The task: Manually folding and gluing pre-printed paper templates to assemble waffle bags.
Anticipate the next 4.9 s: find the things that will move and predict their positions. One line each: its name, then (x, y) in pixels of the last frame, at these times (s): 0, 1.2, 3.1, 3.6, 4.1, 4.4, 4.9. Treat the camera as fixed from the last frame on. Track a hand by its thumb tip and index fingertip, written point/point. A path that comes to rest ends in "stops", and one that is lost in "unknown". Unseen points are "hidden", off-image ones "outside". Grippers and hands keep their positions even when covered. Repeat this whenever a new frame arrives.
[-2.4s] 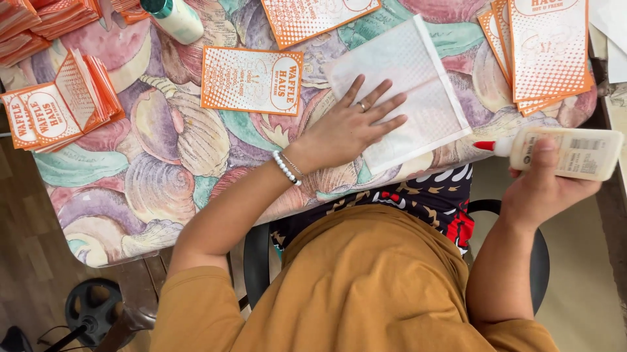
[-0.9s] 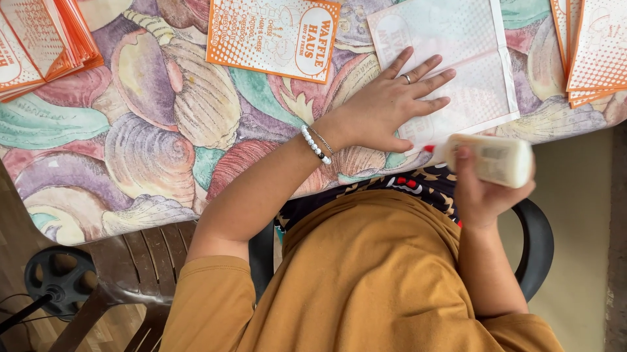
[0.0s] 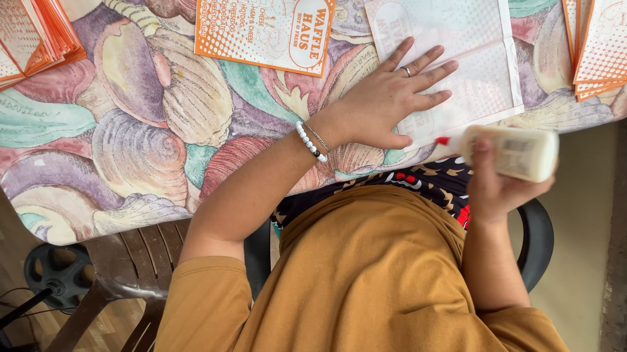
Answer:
white glue bottle with red tip: (505, 153) (565, 137) outside outside stops
orange and white waffle bag template: (446, 61) (441, 61) (496, 105) (522, 113) (500, 176) (510, 175) (496, 179)
left hand: (406, 137)/(449, 96) (402, 138)/(445, 96) (473, 66)/(455, 67) (472, 119)/(459, 116) (472, 178)/(456, 115) (483, 147)/(482, 132) (474, 153)/(477, 137)
right hand: (487, 144)/(543, 156) (559, 127)/(607, 143) outside (605, 139)/outside (515, 144)/outside (536, 153)/outside (538, 147)/outside

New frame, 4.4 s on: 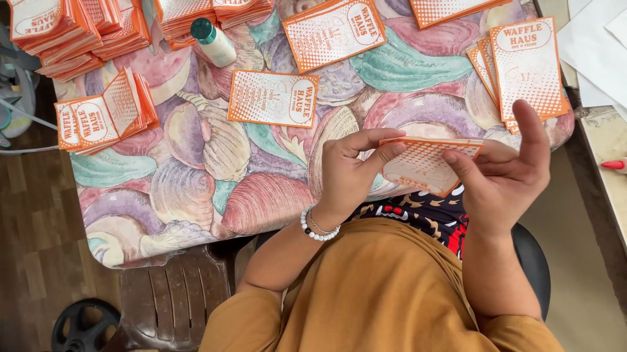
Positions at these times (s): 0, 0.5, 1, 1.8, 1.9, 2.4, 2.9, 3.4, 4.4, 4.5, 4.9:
orange and white waffle bag template: (429, 164) (424, 170) (420, 174) (414, 157) (410, 165) (448, 161) (444, 165) (440, 165) (399, 154) (405, 156) (397, 110)
left hand: (402, 145)/(400, 136) (399, 150)/(400, 140) (393, 150)/(396, 142) (374, 138)/(374, 133) (368, 146)/(376, 134) (395, 133)/(392, 130) (387, 141)/(388, 135) (381, 139)/(381, 135) (372, 134)/(371, 134) (364, 132)/(366, 133) (345, 111)/(350, 111)
right hand: (448, 151)/(522, 107) (451, 148)/(517, 111) (445, 147)/(471, 130) (441, 178)/(482, 109) (438, 167)/(474, 115) (498, 170)/(559, 115) (501, 156)/(558, 122) (498, 150)/(554, 119) (428, 132)/(428, 137) (468, 124)/(468, 128) (422, 180)/(410, 159)

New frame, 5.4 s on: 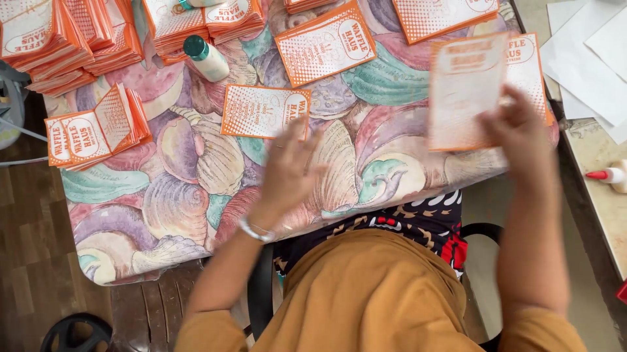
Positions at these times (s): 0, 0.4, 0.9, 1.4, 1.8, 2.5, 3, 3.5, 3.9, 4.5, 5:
white glue bottle with red tip: (614, 176) (614, 176) (614, 176) (614, 176) (614, 176) (617, 187) (463, 174) (387, 178) (388, 181) (392, 180) (413, 174)
orange and white waffle bag template: (468, 93) (516, 82) stops
orange and white waffle bag template: (265, 112) (265, 114) (283, 114) (399, 140) (392, 131) (385, 133) (378, 124) (374, 122) stops
left hand: (331, 165)/(322, 127) (269, 143)/(273, 129) (288, 137)/(286, 133) (371, 140)/(352, 112) (351, 132)/(331, 88) (381, 157)/(400, 136) (389, 139)/(397, 111) (355, 184)/(391, 145) stops
right hand: (484, 116)/(500, 88) (555, 82)/(585, 68) (514, 131)/(523, 120) (407, 162)/(443, 130) (494, 126)/(531, 105) (613, 167)/(624, 167) (451, 167)/(471, 165) (380, 177)/(399, 174) (379, 178)/(403, 172) (385, 174)/(407, 176) (407, 170)/(441, 161)

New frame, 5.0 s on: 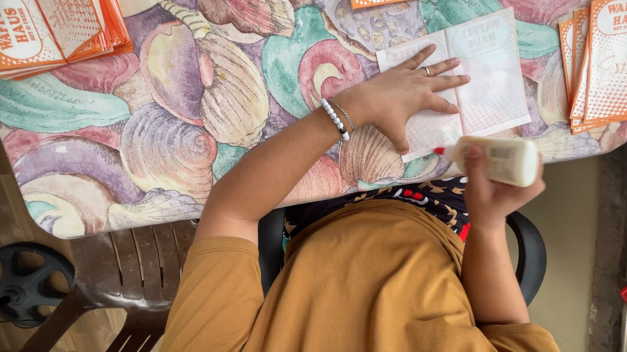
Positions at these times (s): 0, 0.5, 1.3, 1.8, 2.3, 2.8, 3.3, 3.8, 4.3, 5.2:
white glue bottle with red tip: (493, 158) (512, 151) (519, 151) (610, 169) (545, 153) (607, 162) (617, 173) (484, 151) (437, 149) (482, 142)
orange and white waffle bag template: (455, 84) (453, 84) (453, 85) (457, 86) (450, 90) (451, 95) (452, 69) (435, 66) (428, 62) (427, 65)
left hand: (401, 156)/(458, 112) (399, 154)/(458, 112) (397, 154)/(457, 111) (444, 82)/(473, 25) (443, 72)/outside (444, 65)/outside (410, 55)/(402, 13) (396, 131)/(411, 109) (386, 139)/(401, 107) (390, 135)/(402, 108)
right hand: (475, 150)/(522, 147) (495, 144)/(544, 151) (506, 144)/(552, 158) (616, 159)/outside (507, 139)/(525, 142) (572, 142)/(594, 149) (586, 152)/(611, 153) (455, 139)/(480, 134) (418, 137)/(447, 136) (470, 127)/(497, 129)

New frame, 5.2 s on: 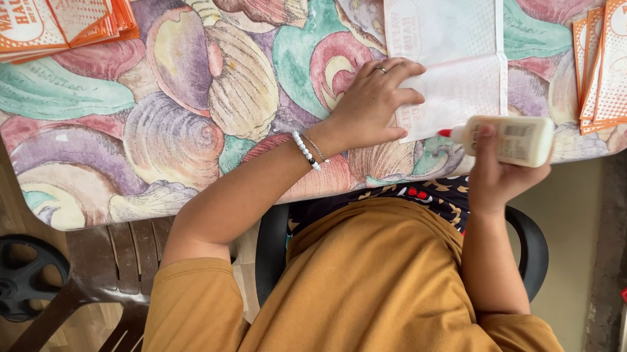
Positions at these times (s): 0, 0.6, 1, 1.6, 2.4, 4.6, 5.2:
white glue bottle with red tip: (505, 140) (482, 145) (538, 137) (548, 136) (561, 131) hidden outside
orange and white waffle bag template: (447, 61) (444, 65) (446, 64) (447, 67) (446, 70) (469, 118) (525, 154)
left hand: (405, 132)/(418, 104) (404, 131)/(417, 104) (403, 129)/(417, 106) (403, 130)/(418, 106) (402, 131)/(418, 104) (458, 109)/(449, 65) (505, 172)/(498, 145)
right hand: (489, 124)/(516, 127) (466, 136)/(515, 145) (524, 124)/(564, 126) (538, 120)/(572, 123) (570, 118)/(589, 120) (626, 193)/(612, 216) (556, 164)/outside

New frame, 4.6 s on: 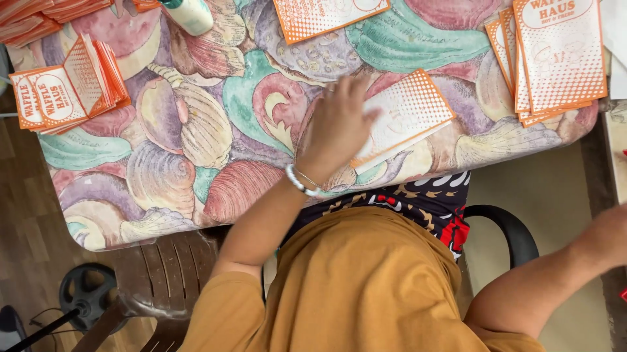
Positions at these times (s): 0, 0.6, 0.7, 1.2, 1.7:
orange and white waffle bag template: (397, 120) (428, 146) (431, 159) (427, 174) (419, 181)
left hand: (383, 114)/(368, 77) (411, 165)/(405, 142) (413, 173)/(402, 148) (406, 156)/(406, 144) (401, 157)/(399, 147)
right hand: (626, 176)/(615, 204) (457, 152)/(541, 98) (450, 143)/(534, 101) (454, 159)/(536, 125) (449, 158)/(506, 132)

